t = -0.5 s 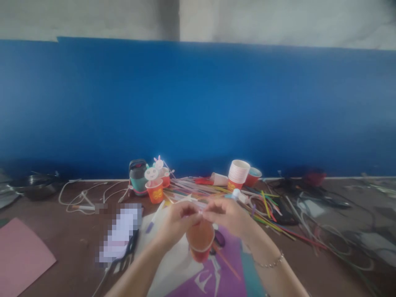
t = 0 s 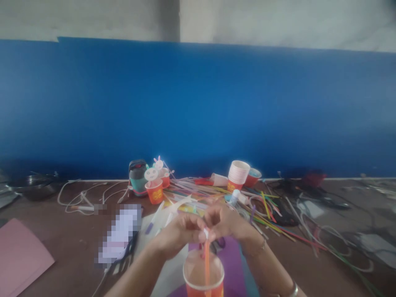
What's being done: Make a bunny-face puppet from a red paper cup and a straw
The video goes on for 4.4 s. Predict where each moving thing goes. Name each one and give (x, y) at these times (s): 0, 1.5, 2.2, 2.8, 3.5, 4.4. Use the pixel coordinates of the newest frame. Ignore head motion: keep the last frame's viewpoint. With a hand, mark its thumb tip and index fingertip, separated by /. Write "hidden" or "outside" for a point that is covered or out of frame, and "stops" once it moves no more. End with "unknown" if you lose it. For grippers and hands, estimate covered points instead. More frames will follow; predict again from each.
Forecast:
red paper cup with gold print: (204, 279) (162, 235) stops
left hand: (209, 236)/(207, 233) (194, 217)/(201, 216) (191, 211)/(196, 210) stops
right hand: (204, 236)/(212, 230) (201, 202)/(202, 207) (195, 203)/(195, 214) stops

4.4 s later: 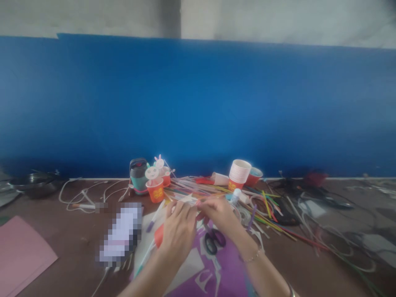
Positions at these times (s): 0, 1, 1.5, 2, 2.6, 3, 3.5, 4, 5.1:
red paper cup with gold print: (160, 236) (174, 236) (181, 236) (186, 239) (194, 245) stops
paper bunny face with green ears: hidden hidden hidden (198, 211) (201, 192) (200, 194) (199, 195) (198, 196) (199, 199)
orange bendy straw: hidden hidden (206, 229) (214, 233) (216, 235) (217, 238) (218, 238) (218, 239) hidden
left hand: (191, 212)/(198, 211) (193, 210)/(197, 210) (191, 198)/(189, 207) (193, 200)/(192, 203) (199, 206)/(197, 212) (201, 209)/(197, 215) (203, 209)/(200, 213) (203, 205)/(196, 217) (201, 209)/(198, 217)
right hand: (197, 203)/(195, 216) (201, 206)/(202, 217) (213, 207)/(207, 209) (201, 219)/(199, 213) (204, 194)/(203, 195) (202, 196)/(203, 198) (203, 197)/(200, 194) (203, 198)/(203, 201) (198, 204)/(198, 207)

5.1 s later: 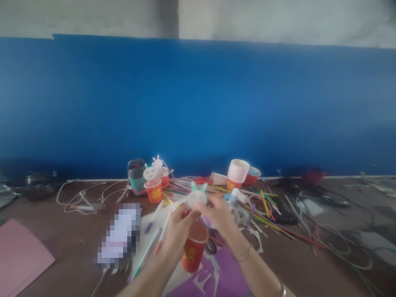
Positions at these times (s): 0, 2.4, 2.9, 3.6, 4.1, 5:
red paper cup with gold print: (194, 247) hidden (195, 246) (194, 242) (194, 239) (189, 218)
paper bunny face with green ears: (197, 199) (200, 200) (192, 195) (188, 192) (184, 192) (167, 185)
right hand: (196, 204)/(196, 207) (195, 204)/(199, 212) (200, 197)/(202, 209) (203, 197)/(200, 205) (206, 192)/(201, 201) (197, 237)/(185, 213)

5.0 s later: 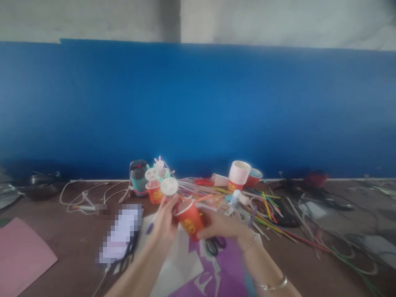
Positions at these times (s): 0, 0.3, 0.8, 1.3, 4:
red paper cup with gold print: (190, 219) (193, 218) (185, 217) (175, 222) hidden
paper bunny face with green ears: (169, 186) (181, 180) (177, 177) (171, 177) (165, 229)
orange bendy straw: (207, 198) (211, 196) (203, 198) (205, 203) (165, 243)
left hand: (180, 195)/(176, 195) (183, 194)/(180, 191) (178, 200)/(178, 184) (170, 215)/(177, 188) unknown
right hand: (198, 238)/(187, 214) (199, 233)/(185, 212) (190, 227)/(180, 212) (194, 203)/(187, 203) (158, 256)/(153, 247)

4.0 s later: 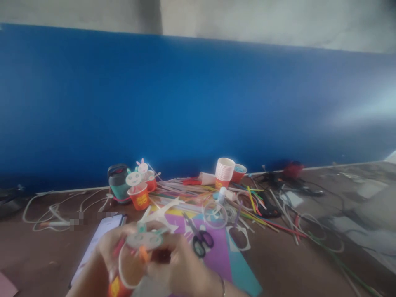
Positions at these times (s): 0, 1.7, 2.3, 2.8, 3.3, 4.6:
red paper cup with gold print: hidden (135, 284) (134, 270) (134, 265) hidden hidden
paper bunny face with green ears: (145, 239) (157, 249) (146, 249) (145, 245) hidden hidden
orange bendy straw: (145, 255) (153, 267) (165, 276) (163, 268) hidden (152, 224)
right hand: (135, 272)/(131, 263) (142, 271)/(131, 273) (185, 196)/(177, 197) (190, 197)/(182, 197) (185, 202)/(175, 201) (148, 248)/(148, 238)

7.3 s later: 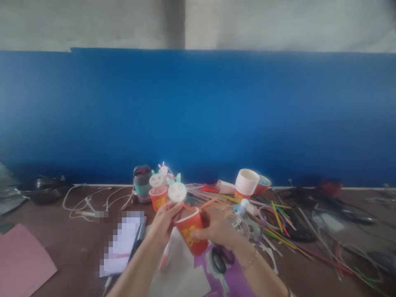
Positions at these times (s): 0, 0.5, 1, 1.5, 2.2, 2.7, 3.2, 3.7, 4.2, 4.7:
red paper cup with gold print: (192, 230) (191, 222) (188, 222) (186, 228) (187, 236) (187, 237) (190, 245) (193, 245) (192, 226) (189, 234)
paper bunny face with green ears: (177, 192) (178, 186) (181, 181) (180, 182) (187, 186) (184, 184) (194, 193) (196, 194) (184, 184) (187, 192)
orange bendy straw: (207, 204) (207, 198) (209, 202) (209, 204) (208, 206) (205, 209) (205, 217) (205, 217) (207, 203) (201, 208)
left hand: (185, 203)/(186, 206) (184, 204)/(188, 198) (184, 214)/(184, 194) (182, 218)/(186, 194) (183, 226)/(191, 201) (184, 227)/(192, 199) (187, 239)/(195, 205) (191, 240)/(197, 209) (190, 218)/(190, 197) (187, 206)/(189, 207)
right hand: (189, 236)/(186, 216) (187, 223)/(188, 203) (198, 205)/(196, 206) (199, 207)/(200, 210) (204, 209)/(206, 218) (199, 218)/(202, 219) (203, 223)/(197, 225) (202, 219)/(207, 229) (203, 209)/(201, 208) (197, 216)/(200, 219)

